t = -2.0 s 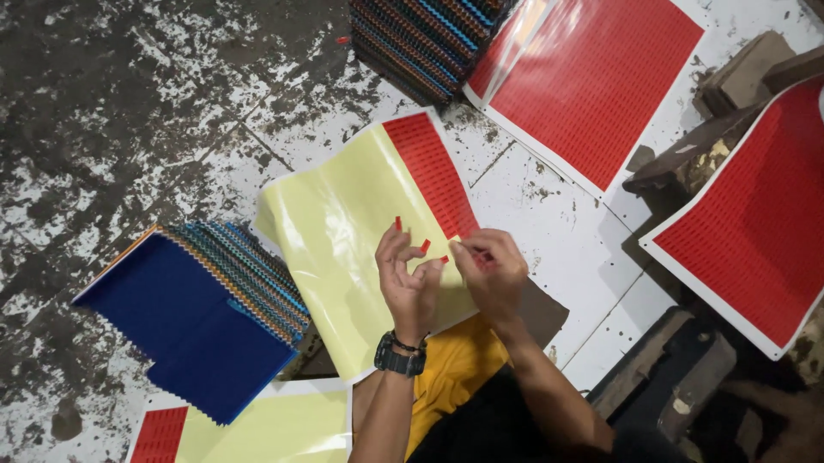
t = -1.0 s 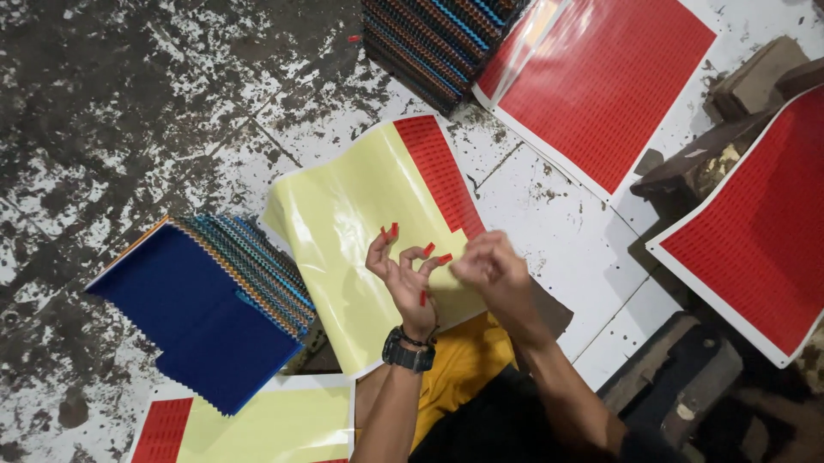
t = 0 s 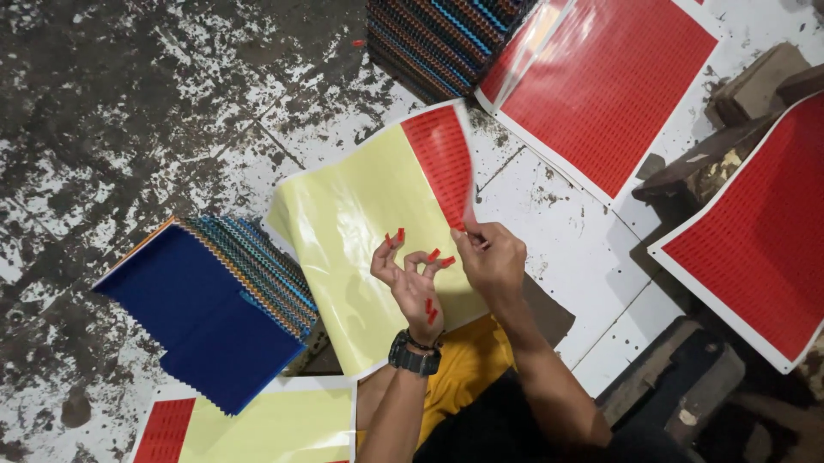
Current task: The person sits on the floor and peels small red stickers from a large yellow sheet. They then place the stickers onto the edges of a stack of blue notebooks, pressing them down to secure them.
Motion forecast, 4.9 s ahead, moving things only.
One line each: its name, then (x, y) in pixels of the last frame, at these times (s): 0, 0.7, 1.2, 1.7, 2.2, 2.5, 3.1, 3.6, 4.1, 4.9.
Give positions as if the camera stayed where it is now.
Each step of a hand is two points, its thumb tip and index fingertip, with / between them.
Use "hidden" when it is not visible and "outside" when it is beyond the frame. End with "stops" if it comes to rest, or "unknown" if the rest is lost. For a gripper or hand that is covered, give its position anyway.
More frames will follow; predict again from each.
blue fabric swatch book: (201, 315) (201, 315) (201, 315) (201, 315) (201, 315) (201, 315) (218, 311) (204, 323) (192, 337) (218, 310)
small red sticker: (448, 261) (452, 247) (296, 381) (211, 388) (114, 294) (114, 285) (124, 278) (109, 287) hidden hidden
small red sticker: (434, 255) (436, 238) hidden hidden hidden hidden hidden hidden (89, 316) (122, 278)
left hand: (394, 267)/(385, 245) (385, 263)/(385, 242) (239, 398)/(296, 380) outside/(167, 400) (110, 341)/(109, 321) (112, 322)/(115, 307) (133, 319)/(115, 289) (89, 329)/(63, 301) (94, 345)/(58, 314) (105, 311)/(122, 285)
right hand: (456, 234)/(468, 231) (429, 319)/(439, 311) (317, 358)/(309, 351) (229, 385)/(225, 379) (129, 291)/(128, 286) (128, 283)/(127, 279) (155, 272)/(120, 244) (115, 269)/(120, 271) (126, 307)/(111, 296) (144, 275)/(148, 268)

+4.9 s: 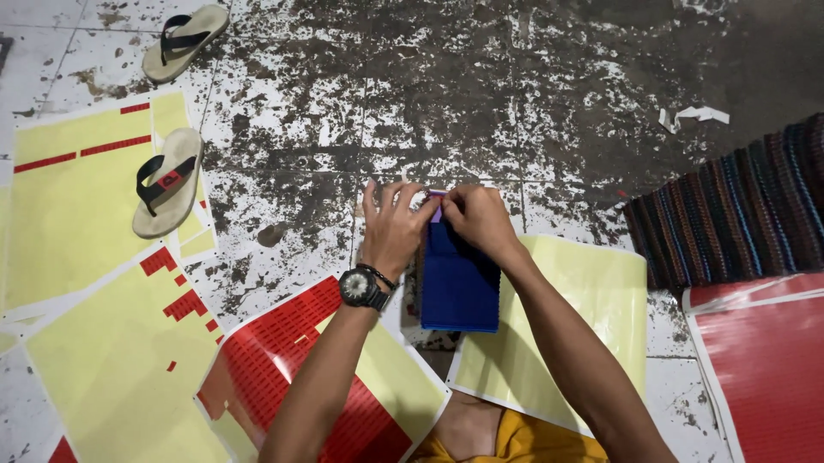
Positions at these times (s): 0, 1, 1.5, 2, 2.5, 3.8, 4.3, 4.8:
small red sticker: hidden hidden (438, 221) (439, 202) (439, 200) hidden hidden hidden
left hand: (415, 207)/(433, 203) (400, 209)/(412, 190) (421, 210)/(430, 190) (406, 216)/(421, 206) (420, 213)/(433, 204) (404, 211)/(420, 200) (421, 209)/(432, 207) (419, 218)/(435, 208)
right hand: (443, 208)/(443, 206) (453, 194)/(463, 203) (449, 226)/(444, 223) (443, 209)/(440, 205) (448, 214)/(450, 205) (443, 212)/(440, 207) (441, 212)/(441, 207) (461, 199)/(462, 200)

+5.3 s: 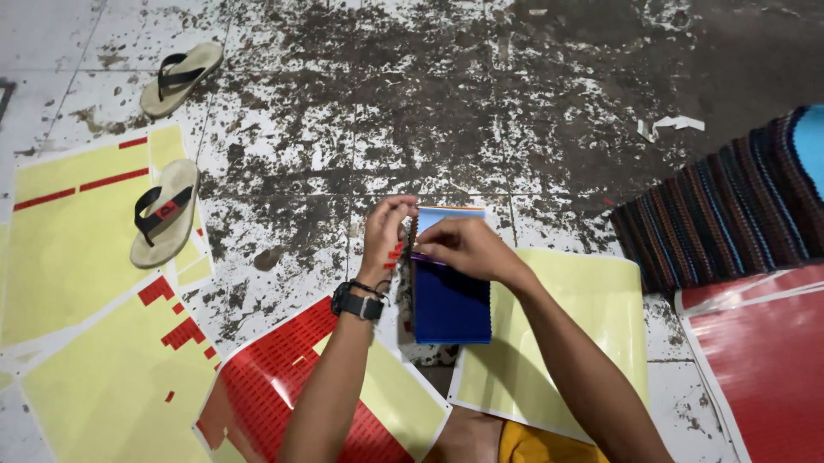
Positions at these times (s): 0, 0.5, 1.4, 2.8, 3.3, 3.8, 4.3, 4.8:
left hand: (403, 207)/(414, 200) (414, 207)/(415, 207) (401, 217)/(418, 216) (416, 200)/(422, 196) (401, 199)/(405, 197) (404, 220)/(412, 215) (410, 222)/(423, 221) (398, 220)/(412, 210)
right hand: (421, 255)/(418, 245) (421, 249)/(420, 247) (434, 224)/(433, 223) (423, 254)/(418, 250) (428, 253)/(427, 250) (434, 222)/(435, 219) (438, 228)/(441, 207) (454, 213)/(453, 213)

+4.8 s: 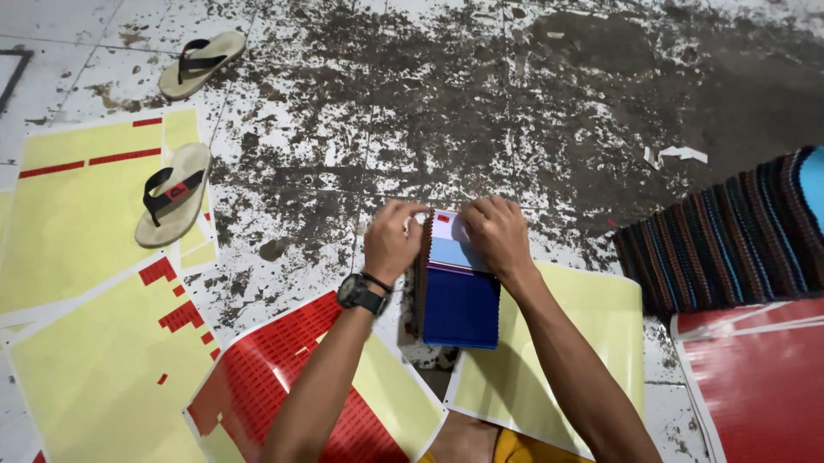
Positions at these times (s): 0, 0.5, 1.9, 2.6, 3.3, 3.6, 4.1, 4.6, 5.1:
yellow backing sheet with red stickers: (551, 356) (551, 356) (551, 356) (551, 356) (551, 356) (551, 356) (551, 356) (562, 336) (547, 359)
left hand: (413, 221)/(428, 212) (415, 212)/(422, 200) (438, 219)/(433, 212) (430, 210)/(420, 197) (433, 211)/(444, 223) (431, 208)/(446, 214) (439, 215)/(457, 223) (589, 370)/(590, 362) (604, 428)/(620, 383)
right hand: (467, 219)/(467, 219) (467, 220)/(469, 226) (442, 234)/(444, 231) (472, 216)/(473, 222) (462, 250)/(451, 218) (470, 244)/(460, 228) (453, 368)/(449, 328) (604, 399)/(628, 386) (628, 452)/(639, 448)

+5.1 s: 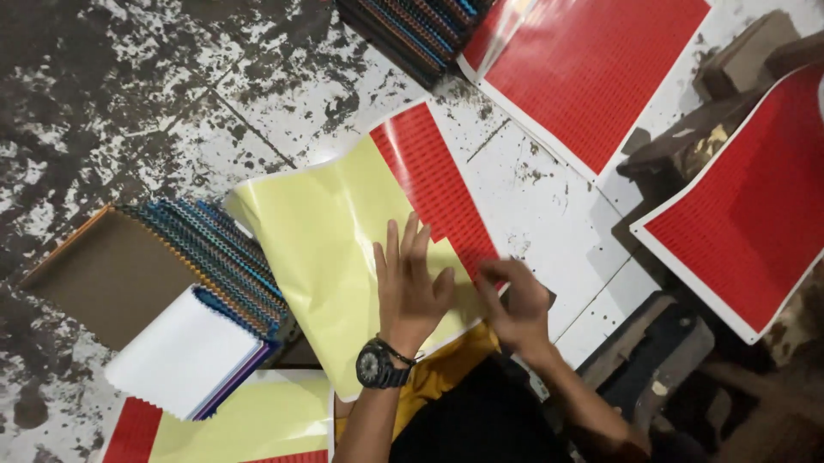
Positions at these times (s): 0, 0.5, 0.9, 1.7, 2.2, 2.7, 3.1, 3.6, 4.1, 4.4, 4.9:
left hand: (447, 271)/(427, 225) (443, 268)/(426, 240) (433, 263)/(424, 239) (428, 250)/(409, 217) (427, 243)/(405, 218) (429, 236)/(394, 194) (420, 236)/(382, 196) (422, 234)/(381, 197) (418, 222)/(374, 191) (402, 214)/(360, 187) (353, 219)/(348, 193)
right hand: (474, 279)/(479, 268) (438, 237)/(455, 223) (441, 241)/(449, 239) (437, 235)/(441, 233) (432, 228)/(445, 218) (438, 248)/(435, 225) (432, 220)/(442, 219) (434, 209)/(440, 199) (431, 213)/(443, 201) (426, 211)/(432, 213) (433, 209)/(450, 197)

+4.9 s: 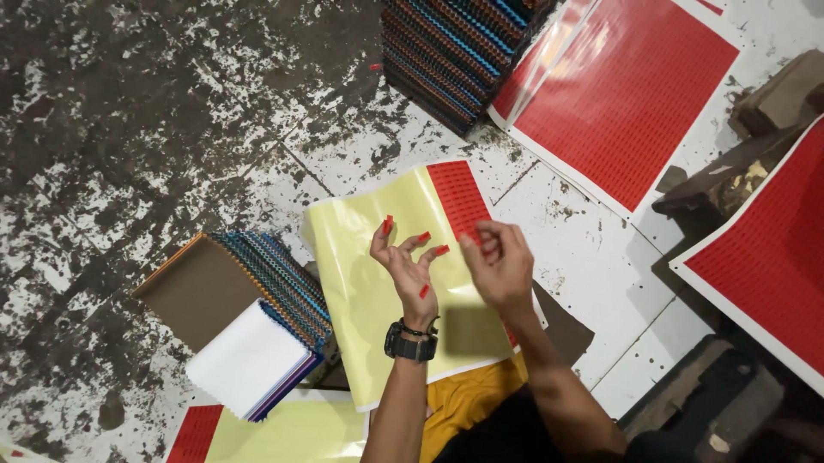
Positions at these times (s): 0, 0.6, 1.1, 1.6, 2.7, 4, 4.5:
small red sticker: (443, 250) (443, 251) (442, 250) (442, 249) (407, 244) (163, 323) (157, 296)
left hand: (391, 247)/(387, 225) (394, 250)/(391, 228) (395, 249)/(395, 227) (386, 249)/(387, 229) (344, 260)/(350, 237) (134, 393)/(135, 370) (145, 338)/(153, 324)
right hand: (463, 240)/(478, 229) (461, 239)/(467, 237) (464, 240)/(473, 236) (422, 301)/(431, 290) (402, 333)/(417, 329) (176, 322)/(177, 317) (174, 297)/(176, 293)

